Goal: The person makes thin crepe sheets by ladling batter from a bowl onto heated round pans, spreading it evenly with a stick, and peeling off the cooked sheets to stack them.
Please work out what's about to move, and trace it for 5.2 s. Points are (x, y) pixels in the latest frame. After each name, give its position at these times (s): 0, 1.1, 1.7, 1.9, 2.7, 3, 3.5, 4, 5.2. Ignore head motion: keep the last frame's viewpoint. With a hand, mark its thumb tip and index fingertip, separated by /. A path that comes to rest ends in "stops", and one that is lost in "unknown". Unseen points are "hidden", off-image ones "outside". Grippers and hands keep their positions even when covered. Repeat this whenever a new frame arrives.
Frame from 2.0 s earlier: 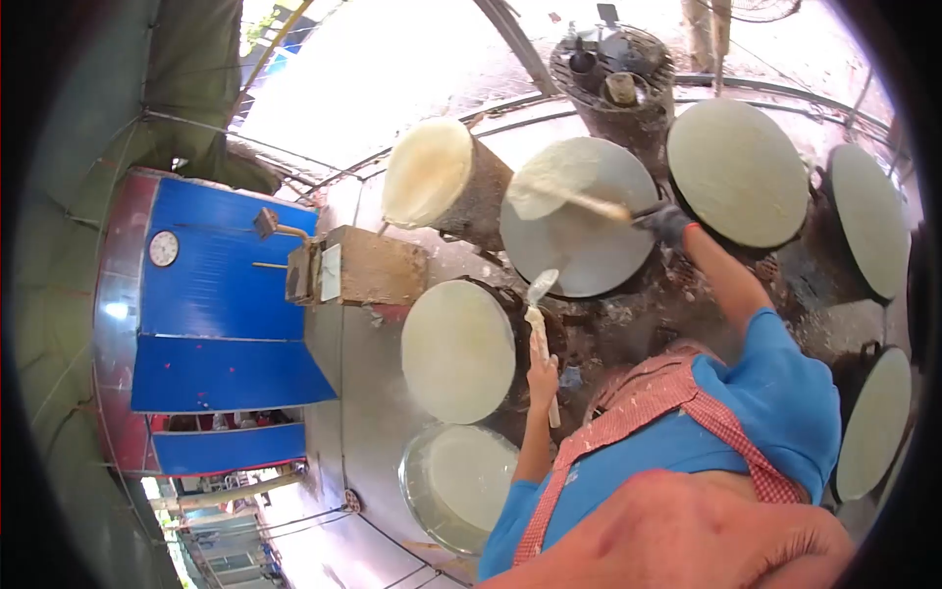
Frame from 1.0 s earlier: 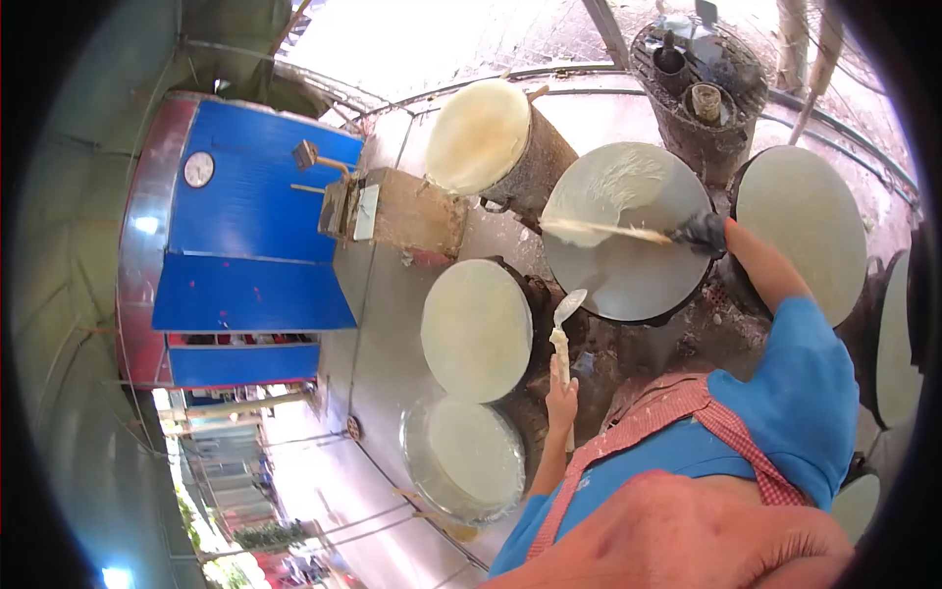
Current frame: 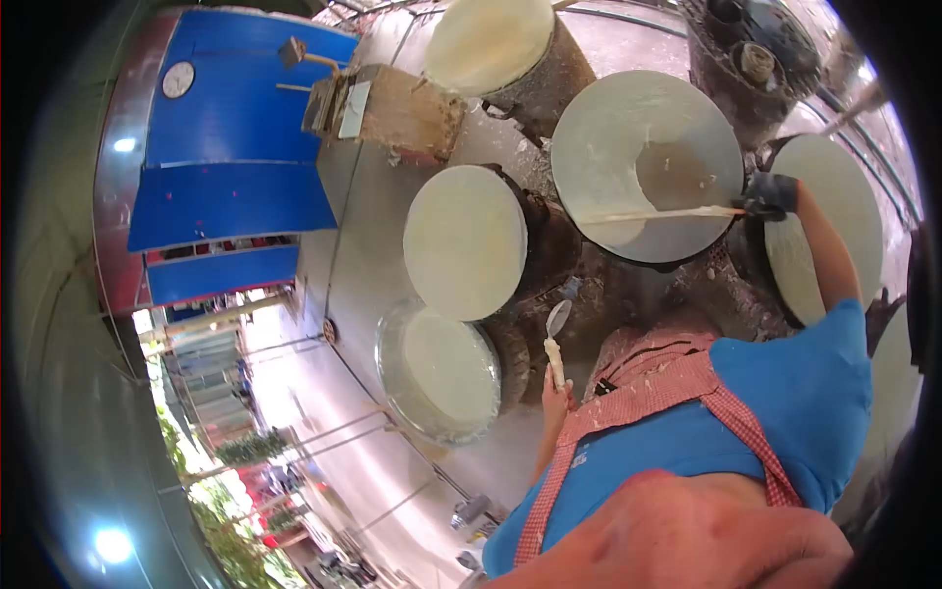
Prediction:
metal ladle with pale handle: (553, 350) (509, 401) (522, 402) (531, 389) (566, 378) (541, 376) (540, 339) (614, 250) (695, 517)
long flat wooden spreading stick: (662, 214) (683, 269) (617, 272) (719, 250) (650, 206) (665, 219) (700, 212) hidden (693, 580)
left hand: (570, 383)/(551, 364) (511, 425)/(512, 412) (518, 430)/(520, 435) (523, 424)/(537, 404) (557, 401)/(550, 411) (537, 397)/(533, 408) (540, 350)/(535, 360) (628, 254)/(619, 261) (691, 513)/(684, 514)
right hand: (742, 196)/(742, 198) (684, 335)/(689, 322) (676, 316)/(677, 302) (726, 303)/(727, 290) (718, 237)/(716, 229) (699, 279)/(698, 269) (741, 254)/(738, 238) (717, 305)/(720, 297) (649, 571)/(651, 575)

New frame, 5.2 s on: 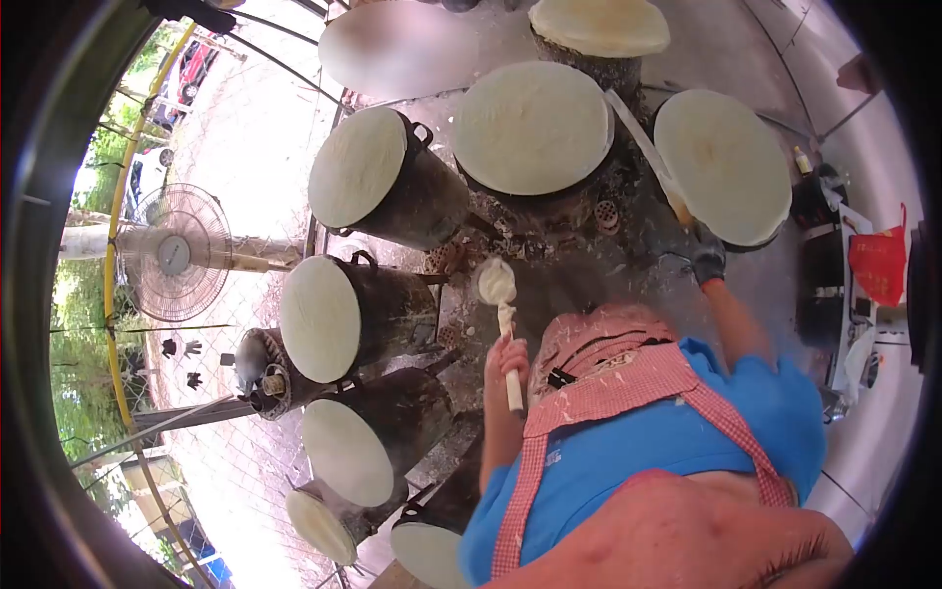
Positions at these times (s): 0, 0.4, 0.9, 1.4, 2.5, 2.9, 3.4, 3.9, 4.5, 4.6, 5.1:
metal ladle with pale handle: (505, 322) (513, 137) (501, 143) (465, 195) (493, 274) (479, 268) (504, 250) (497, 253) (586, 426) (598, 451) (639, 547)
long flat wooden spreading stick: (651, 159) (589, 152) (564, 153) (558, 177) (803, 34) outside outside (677, 15) (653, 193) (637, 248) (505, 511)
thin round crepe sheet: (723, 166) (723, 166) (723, 166) (723, 166) (799, 88) (729, 25) outside (601, 23) stops
left hand: (504, 332)/(502, 344) (523, 140)/(518, 149) (515, 143)/(508, 151) (460, 203)/(453, 218) (488, 290)/(488, 294) (479, 282)/(478, 300) (505, 271)/(513, 254) (498, 270)/(503, 274) (524, 305)/(536, 288) (540, 345)/(547, 322) (661, 540)/(656, 538)
right hand: (687, 233)/(693, 219) (629, 214)/(629, 199) (609, 204)/(608, 191) (606, 224)/(603, 216) (829, 66)/(835, 68) outside outside/(667, 5) (666, 34)/(670, 40) (303, 260)/(294, 251) (282, 373)/(271, 363) (518, 453)/(495, 447)

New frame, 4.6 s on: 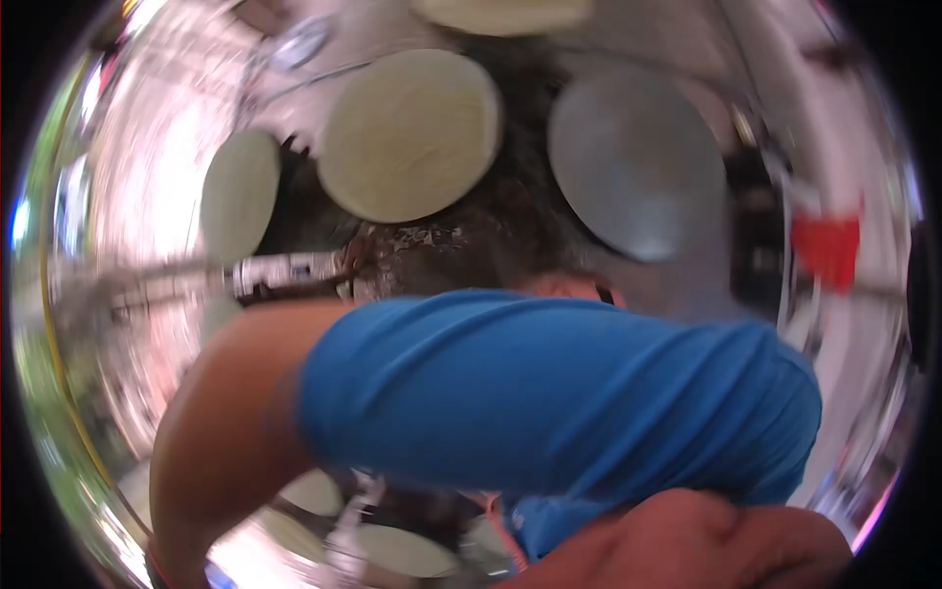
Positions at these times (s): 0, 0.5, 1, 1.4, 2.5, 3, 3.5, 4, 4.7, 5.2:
metal ladle with pale handle: (497, 513) (559, 566) (569, 525) outside (506, 554) (678, 226) (666, 136) (552, 270) (560, 280) (566, 280)
long flat wooden spreading stick: (521, 335) (435, 545) (526, 550) (529, 584) (540, 477) (756, 269) (709, 185) (734, 203) (737, 184) (655, 180)
left hand: (425, 438)/(427, 419) (578, 561)/(573, 560) (569, 520)/(573, 522) outside (506, 553)/(514, 564) (682, 265)/(674, 234) (653, 186)/(654, 141) (547, 308)/(546, 270) (554, 322)/(552, 282) (564, 326)/(559, 287)
right hand: (221, 508)/(209, 494) (429, 511)/(410, 505) (515, 543)/(506, 540) (534, 571)/(525, 569) (610, 453)/(604, 440) (765, 340)/(774, 322) (726, 271)/(725, 256) (716, 243)/(710, 235) (733, 240)/(724, 233) (710, 212)/(707, 204)

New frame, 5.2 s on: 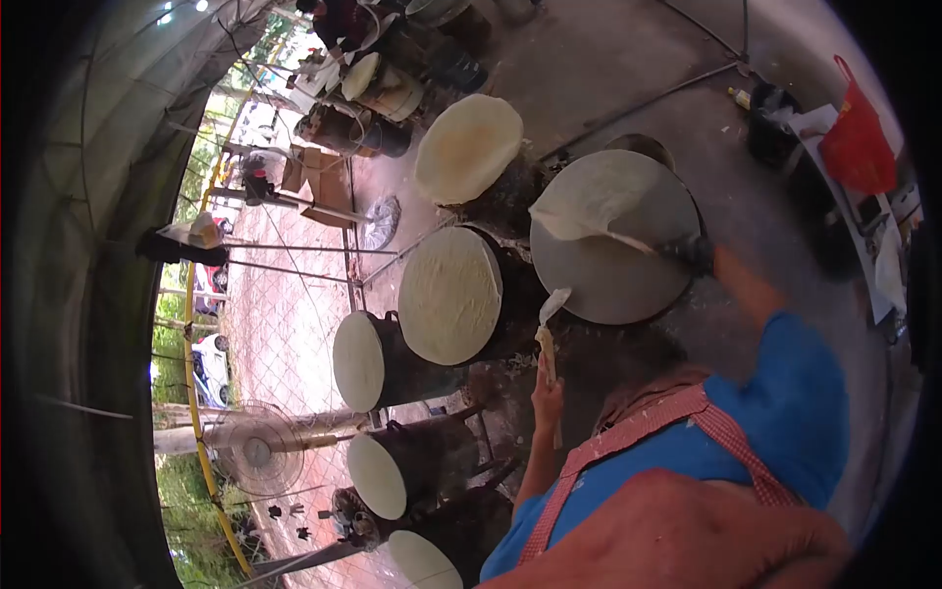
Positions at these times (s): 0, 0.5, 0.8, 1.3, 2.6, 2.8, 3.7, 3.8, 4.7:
metal ladle with pale handle: (546, 348) (537, 367) (548, 405) (554, 437) (522, 481) (517, 482) (575, 437) (568, 439) (534, 437)
long flat wooden spreading stick: (611, 236) (615, 252) (595, 248) (627, 270) (647, 283) (656, 297) (658, 193) (669, 193) (647, 238)
left hand: (559, 381)/(540, 354) (559, 397)/(529, 379) (568, 422)/(555, 411) (573, 450)/(565, 445) (520, 499)/(523, 510) (520, 503)/(523, 512) (574, 459)/(570, 470) (568, 461)/(564, 475) (530, 449)/(526, 461)
right hand: (672, 228)/(669, 222) (673, 217)/(669, 213) (655, 203)/(651, 198) (663, 199)/(659, 195) (661, 351)/(671, 340) (684, 353)/(687, 345) (697, 233)/(699, 226) (697, 238)/(694, 233) (690, 257)/(698, 259)

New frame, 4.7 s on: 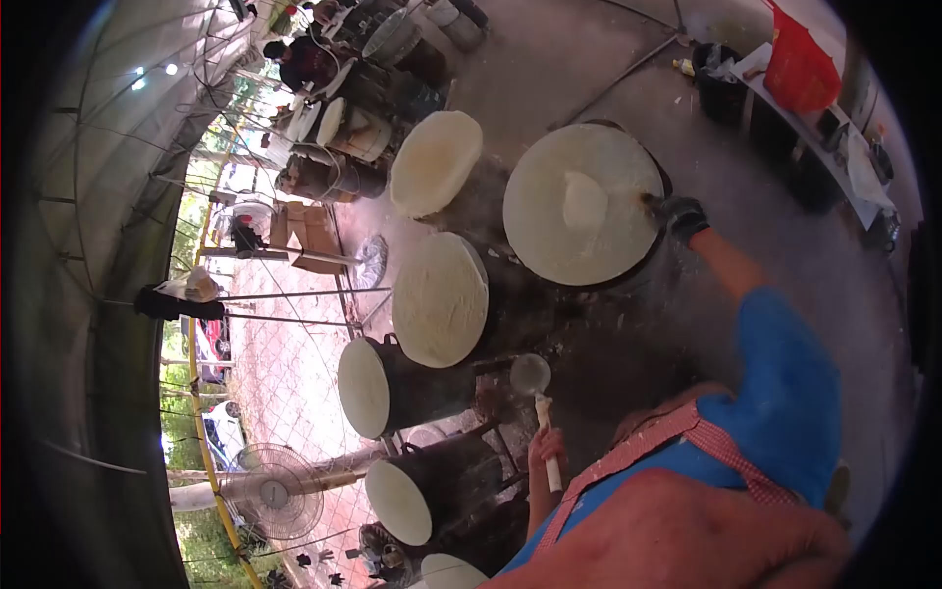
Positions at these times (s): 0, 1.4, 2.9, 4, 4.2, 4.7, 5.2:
metal ladle with pale handle: (543, 412) (533, 401) (445, 441) (480, 464) (529, 530) (721, 576) outside
long flat wooden spreading stick: (611, 194) (595, 280) hidden (369, 285) (427, 450) outside outside
thin round crepe sheet: (440, 299) (440, 299) (355, 213) (400, 195) stops
left hand: (541, 425)/(540, 438) (540, 433)/(544, 406) (452, 452)/(454, 464) (488, 467)/(486, 460) (536, 529)/(536, 525) (724, 569)/(726, 565) outside
right hand: (655, 199)/(665, 202) (659, 324)/(659, 303) (325, 157)/(335, 154) (415, 265)/(412, 265) (448, 409)/(444, 411) outside outside

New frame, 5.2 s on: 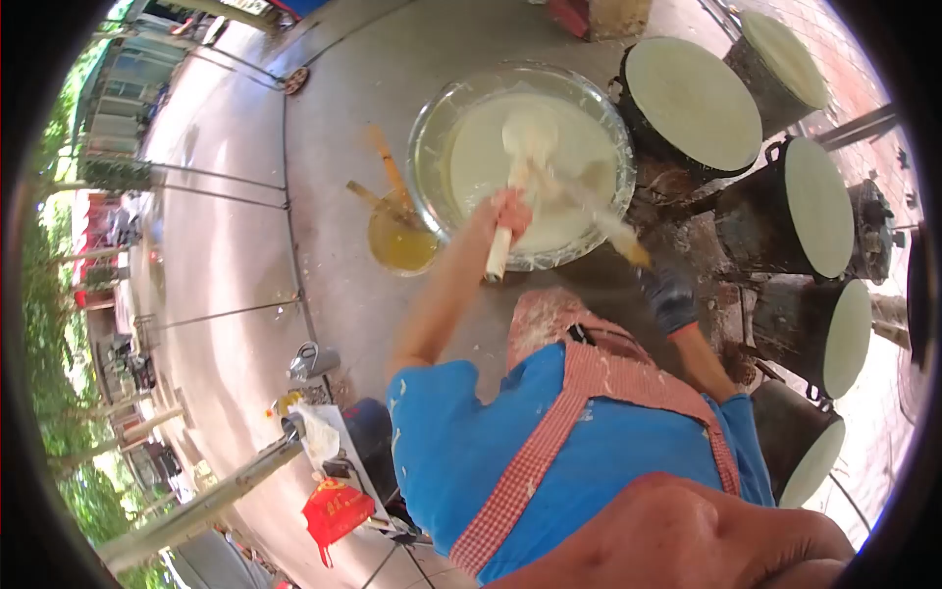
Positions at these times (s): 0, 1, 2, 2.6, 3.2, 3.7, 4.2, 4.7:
metal ladle with pale handle: (517, 180) (729, 211) (725, 545) (758, 512) (769, 487) (767, 486) (764, 468) (769, 461)
long flat wooden spreading stick: (596, 214) (732, 256) (680, 574) (696, 561) (712, 546) (691, 558) (695, 569) (722, 544)
left hand: (518, 189)/(513, 197) (706, 223)/(700, 234) (721, 540)/(725, 548) (757, 500)/(761, 508) (768, 470)/(772, 478) (764, 471)/(771, 478) (758, 460)/(766, 459) (758, 459)/(769, 454)
right hand: (639, 268)/(651, 257) (710, 348)/(709, 342) (656, 561)/(659, 563) (686, 545)/(680, 547) (683, 544)/(679, 541) (664, 554)/(669, 554) (671, 567)/(676, 565) (679, 564)/(685, 560)

